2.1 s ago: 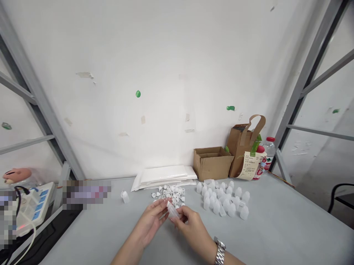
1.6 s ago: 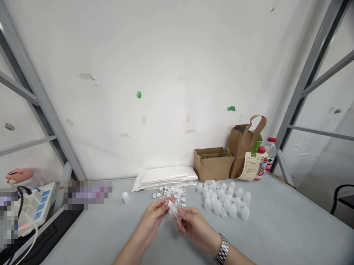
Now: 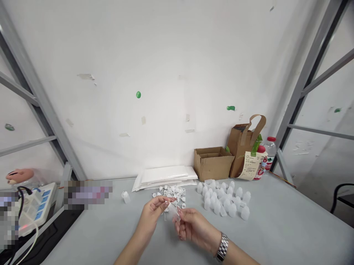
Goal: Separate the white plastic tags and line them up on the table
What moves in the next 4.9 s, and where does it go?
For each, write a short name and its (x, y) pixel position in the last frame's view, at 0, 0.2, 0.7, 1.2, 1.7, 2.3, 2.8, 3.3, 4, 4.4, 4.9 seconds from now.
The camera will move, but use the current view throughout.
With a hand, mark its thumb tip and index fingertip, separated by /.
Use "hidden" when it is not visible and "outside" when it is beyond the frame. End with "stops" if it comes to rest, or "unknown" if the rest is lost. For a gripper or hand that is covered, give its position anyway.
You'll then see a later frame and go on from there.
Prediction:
small translucent plastic bottle: (174, 212) (175, 202) (177, 201) (176, 205) (178, 201) (173, 209) (175, 208) (171, 213) stops
white cap with thin tether: (169, 206) (170, 199) (171, 205) (168, 205) (172, 195) (169, 204) (169, 203) (165, 208) stops
left hand: (170, 200)/(171, 202) (173, 201)/(173, 199) (173, 204)/(175, 209) (165, 197)/(167, 202) (167, 198)/(168, 193) (169, 199)/(173, 198) (165, 195)/(164, 184) (160, 194)/(163, 189) (161, 196)/(164, 194) (164, 196)/(169, 194) (163, 191)/(170, 193)
right hand: (177, 208)/(175, 222) (178, 204)/(180, 211) (181, 204)/(182, 207) (180, 209)/(181, 209) (178, 205)/(181, 209) (174, 210)/(178, 218) (174, 209)/(178, 216) (172, 215)/(177, 220) (172, 217)/(179, 223) (173, 218)/(179, 223) (173, 215)/(178, 221)

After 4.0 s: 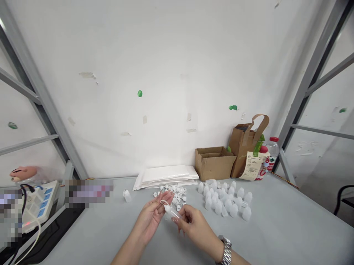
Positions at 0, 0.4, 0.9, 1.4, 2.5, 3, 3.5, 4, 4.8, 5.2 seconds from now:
small translucent plastic bottle: (174, 213) (175, 213) (174, 211) (174, 211) (120, 197) stops
white cap with thin tether: (168, 208) (168, 208) (169, 206) (170, 205) (120, 193) stops
small translucent plastic bottle: (201, 188) (201, 188) (201, 188) (201, 188) (201, 188) (201, 188) (201, 188) (200, 188) (183, 210) (183, 213)
left hand: (162, 196)/(165, 193) (165, 195)/(170, 193) (164, 191)/(171, 193) (168, 195)/(174, 197) (123, 190)/(122, 191) (121, 188)/(120, 191) (158, 197)/(159, 194) (165, 203)/(165, 203) (161, 198)/(160, 198) (162, 199)/(163, 201)
right hand: (173, 217)/(179, 222) (173, 218)/(180, 222) (174, 215)/(179, 221) (174, 213)/(179, 220) (174, 216)/(171, 216) (175, 215)/(172, 220) (204, 183)/(201, 180) (203, 183)/(199, 183) (183, 208)/(180, 210) (183, 217)/(179, 214)

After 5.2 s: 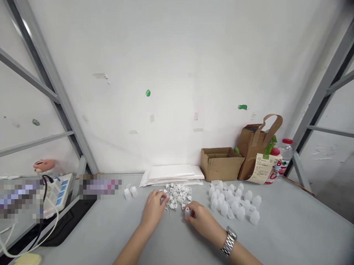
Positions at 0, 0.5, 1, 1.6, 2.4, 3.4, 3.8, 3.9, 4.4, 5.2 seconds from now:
small translucent plastic bottle: (188, 212) (181, 208) (185, 206) (184, 206) (187, 206) (187, 205) (186, 204) (186, 204) (184, 207) (183, 210)
white cap with thin tether: (165, 197) (176, 200) (180, 199) (182, 200) (182, 201) (182, 201) (181, 200) (181, 200) (180, 200) (180, 204)
left hand: (167, 197)/(168, 199) (176, 197)/(175, 197) (179, 200)/(182, 196) (181, 202)/(185, 197) (182, 203)/(184, 196) (181, 200)/(185, 195) (178, 199)/(185, 193) (179, 199)/(184, 193) (180, 202)/(186, 197) (182, 202)/(186, 198)
right hand: (188, 216)/(184, 213) (180, 213)/(186, 218) (182, 211)/(188, 218) (182, 212)/(190, 220) (184, 207)/(182, 205) (186, 208)/(182, 203) (188, 207)/(182, 203) (187, 207)/(183, 203) (184, 212)/(182, 208) (183, 214)/(181, 212)

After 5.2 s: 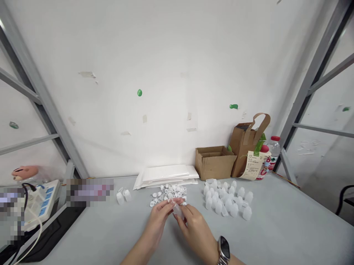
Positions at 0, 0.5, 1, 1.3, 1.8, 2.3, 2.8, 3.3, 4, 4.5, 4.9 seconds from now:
left hand: (176, 202)/(181, 198) (177, 203)/(182, 197) (173, 204)/(181, 198) (172, 202)/(179, 197) (173, 202)/(178, 200) (173, 203)/(178, 199) (173, 204)/(174, 199) (175, 205)/(173, 200) (173, 198)/(176, 192) (173, 200)/(180, 195) (172, 203)/(181, 195)
right hand: (179, 215)/(176, 213) (177, 213)/(176, 218) (173, 212)/(177, 224) (172, 213)/(176, 226) (173, 211)/(175, 220) (176, 212)/(177, 219) (175, 212)/(176, 221) (176, 214)/(175, 219) (173, 211)/(169, 216) (177, 215)/(175, 213) (178, 216)/(176, 217)

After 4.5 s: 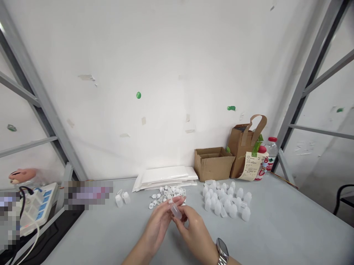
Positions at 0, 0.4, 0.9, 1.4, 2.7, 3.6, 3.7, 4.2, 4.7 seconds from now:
white cap with thin tether: (171, 204) (172, 205) (173, 204) (173, 201) (150, 204) (168, 201) (169, 201) (169, 206) (169, 205)
left hand: (172, 202)/(179, 197) (171, 204)/(180, 197) (172, 204)/(180, 196) (172, 205)/(180, 195) (150, 204)/(150, 205) (169, 201)/(171, 200) (170, 201)/(172, 200) (171, 203)/(173, 204) (170, 200)/(173, 200)
right hand: (176, 217)/(174, 215) (177, 218)/(175, 219) (174, 216)/(173, 218) (174, 214)/(173, 216) (175, 210)/(176, 213) (173, 219)/(175, 220) (174, 219)/(175, 220) (174, 219)/(176, 221) (177, 213)/(175, 212)

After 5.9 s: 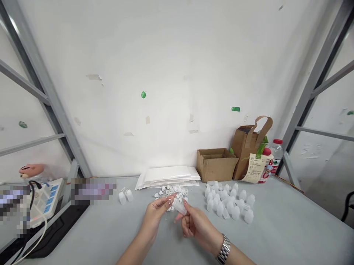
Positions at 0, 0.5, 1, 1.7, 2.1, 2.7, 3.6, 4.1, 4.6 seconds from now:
left hand: (173, 199)/(176, 197) (174, 201)/(176, 199) (174, 199)/(175, 199) (177, 206)/(178, 203) (176, 207)/(174, 195) (174, 207)/(176, 213) (175, 203)/(177, 204) (164, 195)/(169, 185) (164, 195)/(172, 188)
right hand: (184, 199)/(179, 220) (183, 200)/(178, 223) (183, 199)/(179, 219) (183, 202)/(181, 214) (183, 201)/(182, 213) (184, 204)/(184, 212) (178, 208)/(180, 222) (178, 211)/(182, 224) (179, 211)/(180, 223)

